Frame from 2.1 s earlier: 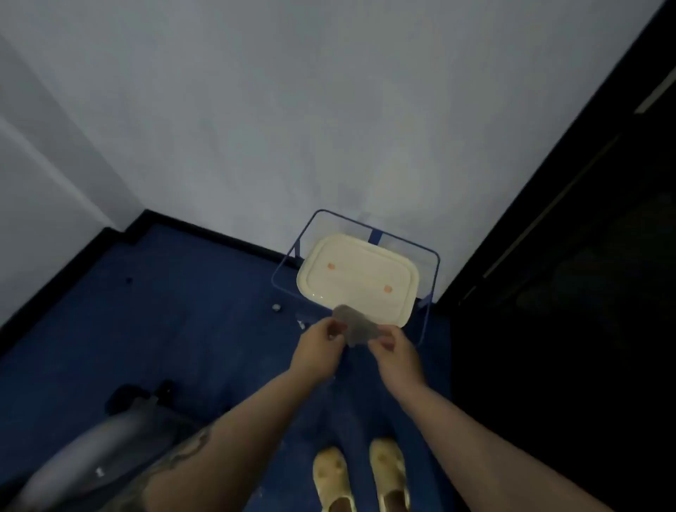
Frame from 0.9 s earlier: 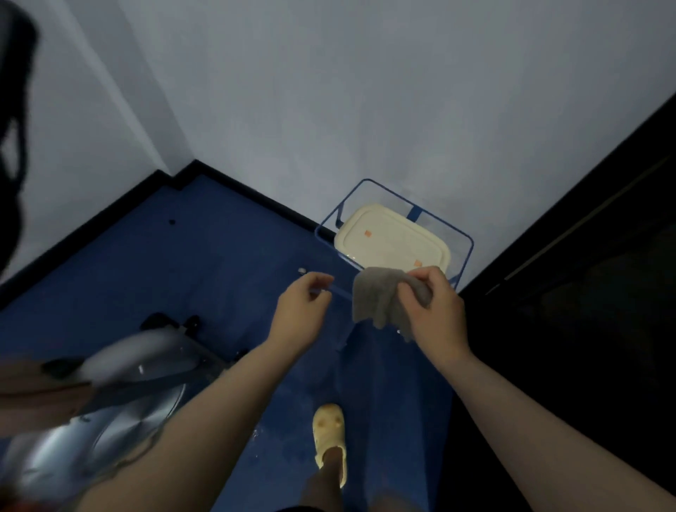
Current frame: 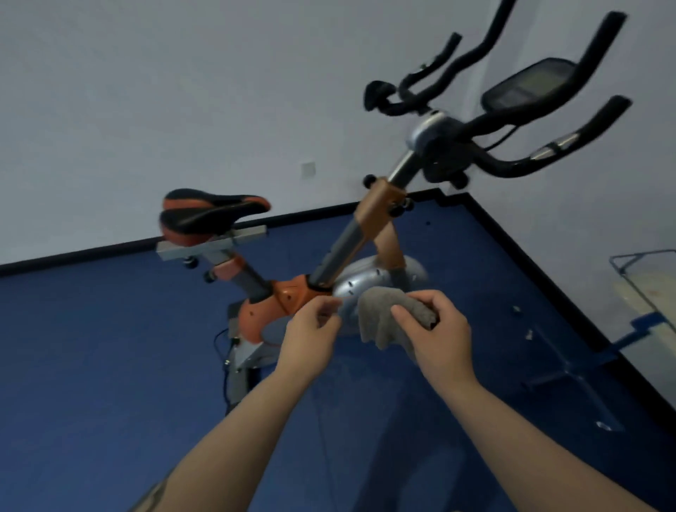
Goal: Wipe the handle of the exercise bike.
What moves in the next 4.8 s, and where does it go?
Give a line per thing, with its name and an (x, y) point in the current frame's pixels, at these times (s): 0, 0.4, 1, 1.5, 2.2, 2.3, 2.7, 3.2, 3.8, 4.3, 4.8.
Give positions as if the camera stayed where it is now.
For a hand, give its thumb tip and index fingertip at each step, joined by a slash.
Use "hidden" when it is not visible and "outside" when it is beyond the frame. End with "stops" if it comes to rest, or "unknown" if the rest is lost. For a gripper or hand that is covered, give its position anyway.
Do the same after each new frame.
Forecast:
gray rag: (387, 316) (126, 372) (37, 280) (38, 215) (148, 138) (161, 130) (218, 98) (290, 96) (360, 79) (380, 89) (377, 95)
left hand: (334, 316)/(343, 300) (94, 360)/(104, 348) outside/(12, 274) (6, 221)/(19, 217) (145, 133)/(154, 132) (161, 126)/(168, 125) (228, 96)/(232, 95) (303, 85)/(309, 84) (372, 80)/(379, 75) (377, 85)/(384, 78) (378, 85)/(383, 78)
right hand: (395, 308)/(404, 304) (141, 357)/(147, 354) (52, 271)/(51, 260) (49, 211)/(49, 202) (155, 136)/(155, 131) (167, 126)/(169, 122) (225, 91)/(225, 88) (296, 85)/(302, 86) (367, 70)/(371, 67) (378, 91)/(391, 80) (374, 100)/(385, 85)

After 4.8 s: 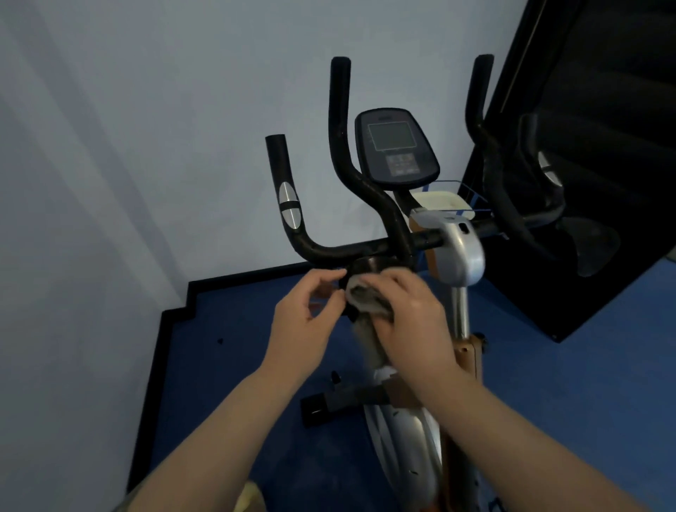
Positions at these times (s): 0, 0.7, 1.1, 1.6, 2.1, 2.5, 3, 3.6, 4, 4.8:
gray rag: (367, 302) (408, 280) (407, 250) (362, 253) (367, 301) (400, 270) (409, 273) (406, 270) (413, 286) (410, 300)
left hand: (343, 291)/(350, 273) (349, 286)/(352, 257) (351, 289)/(350, 264) (354, 287)/(353, 267) (325, 279)/(347, 273) (364, 256)/(376, 255) (361, 259)/(378, 251) (359, 258)/(377, 248) (359, 259)/(377, 248) (358, 265)/(374, 251)
right hand: (376, 311)/(365, 276) (401, 290)/(397, 264) (400, 255)/(394, 242) (366, 261)/(350, 245) (372, 314)/(355, 284) (402, 276)/(391, 237) (401, 276)/(399, 249) (396, 266)/(402, 258) (399, 284)/(403, 278) (401, 288)/(406, 283)

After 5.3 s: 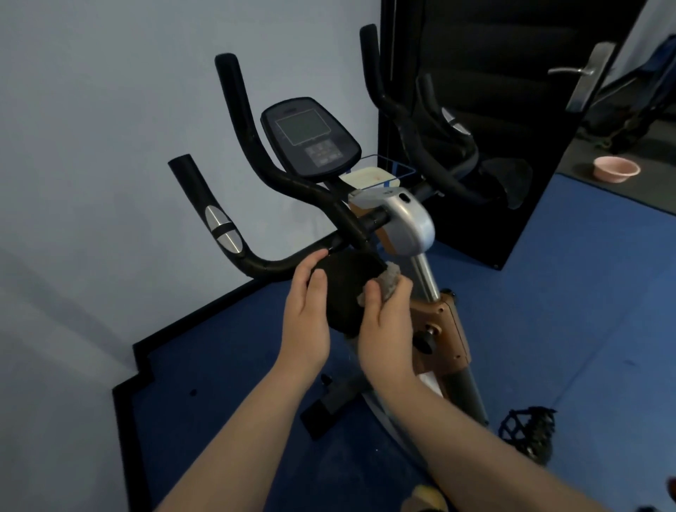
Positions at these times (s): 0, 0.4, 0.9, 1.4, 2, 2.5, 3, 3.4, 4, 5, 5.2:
gray rag: (384, 283) (369, 255) (364, 248) (327, 268) (327, 276) (342, 278) (336, 278) (347, 275) (341, 275) (347, 273) (337, 274)
left hand: (319, 269)/(330, 248) (331, 292)/(323, 278) (326, 291)/(331, 296) (335, 299)/(328, 287) (320, 285)/(337, 279) (305, 257)/(329, 264) (297, 257)/(329, 265) (299, 257)/(327, 276) (300, 256)/(327, 273) (306, 266)/(330, 280) (308, 269)/(330, 283)
right hand: (370, 276)/(370, 276) (354, 257)/(358, 251) (356, 247)/(355, 245) (307, 234)/(301, 256) (311, 248)/(316, 240) (320, 251)/(340, 264) (325, 250)/(324, 246) (340, 248)/(353, 260) (338, 254)/(349, 262) (338, 246)/(350, 259) (322, 234)/(339, 256)

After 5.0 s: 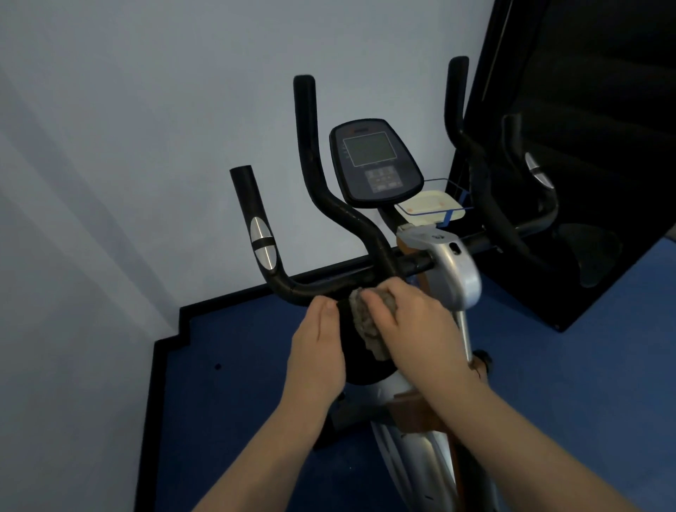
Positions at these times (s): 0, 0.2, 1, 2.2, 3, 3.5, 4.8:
gray rag: (369, 319) (359, 314) (367, 318) (367, 325) (365, 325) (388, 332) (333, 317)
left hand: (329, 300)/(351, 320) (331, 303)/(349, 323) (329, 301)/(347, 326) (323, 305)/(350, 313) (335, 280)/(350, 287) (344, 294)/(370, 291) (297, 308)/(333, 300)
right hand: (365, 290)/(376, 304) (354, 271)/(367, 295) (363, 282)/(372, 298) (358, 281)/(361, 292) (344, 284)/(349, 296) (402, 301)/(389, 318) (332, 326)/(319, 305)

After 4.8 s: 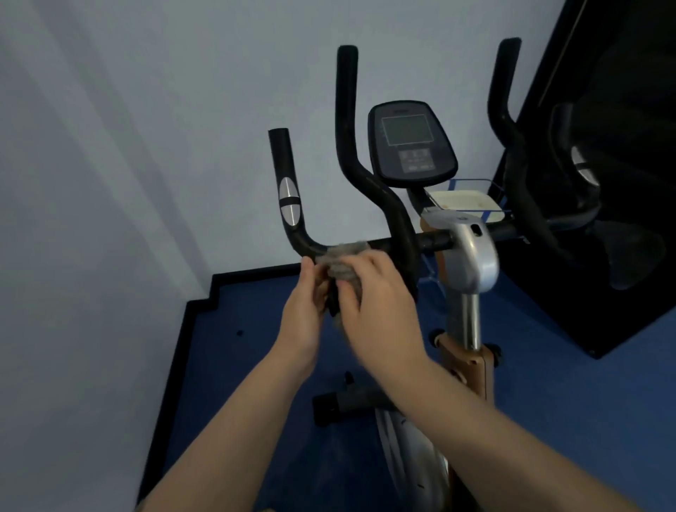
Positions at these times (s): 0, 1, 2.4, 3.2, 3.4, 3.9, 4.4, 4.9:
gray rag: (343, 268) (368, 263) (373, 283) (383, 283) (382, 283) (388, 296) (372, 270) (374, 279)
left hand: (312, 257)/(348, 260) (348, 250)/(364, 263) (338, 253)/(357, 260) (337, 254)/(359, 263) (337, 255)/(361, 262) (339, 256)/(361, 262) (337, 254)/(358, 267) (331, 285)/(353, 285)
right hand: (341, 276)/(332, 256) (374, 236)/(378, 249) (379, 251)/(392, 250) (386, 267)/(404, 274) (396, 260)/(396, 267) (394, 289)/(400, 286) (365, 236)/(379, 242) (355, 251)/(369, 259)

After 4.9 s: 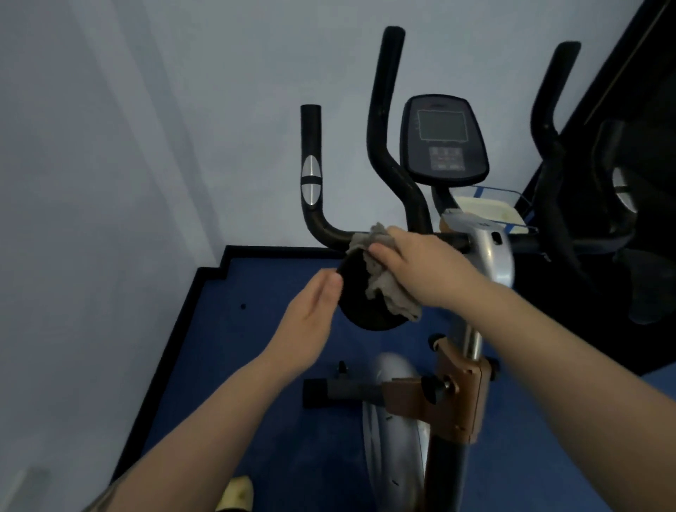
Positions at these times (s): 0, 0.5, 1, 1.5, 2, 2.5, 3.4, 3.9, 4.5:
gray rag: (383, 271) (363, 283) (369, 308) (385, 283) (385, 279) (393, 282) (371, 264) (356, 308) (363, 280)
left hand: (339, 269)/(361, 273) (302, 256)/(342, 256) (300, 254)/(345, 259) (308, 250)/(341, 254) (367, 239)/(386, 242) (367, 244)/(392, 249) (361, 243)/(388, 246) (344, 230)/(382, 251) (354, 236)/(388, 248)
right hand: (369, 239)/(382, 251) (327, 257)/(331, 250) (343, 248)/(338, 251) (382, 241)/(388, 250) (408, 229)/(397, 249) (406, 256)/(404, 255) (374, 253)/(382, 232) (355, 272)/(355, 257) (366, 267)/(362, 252)

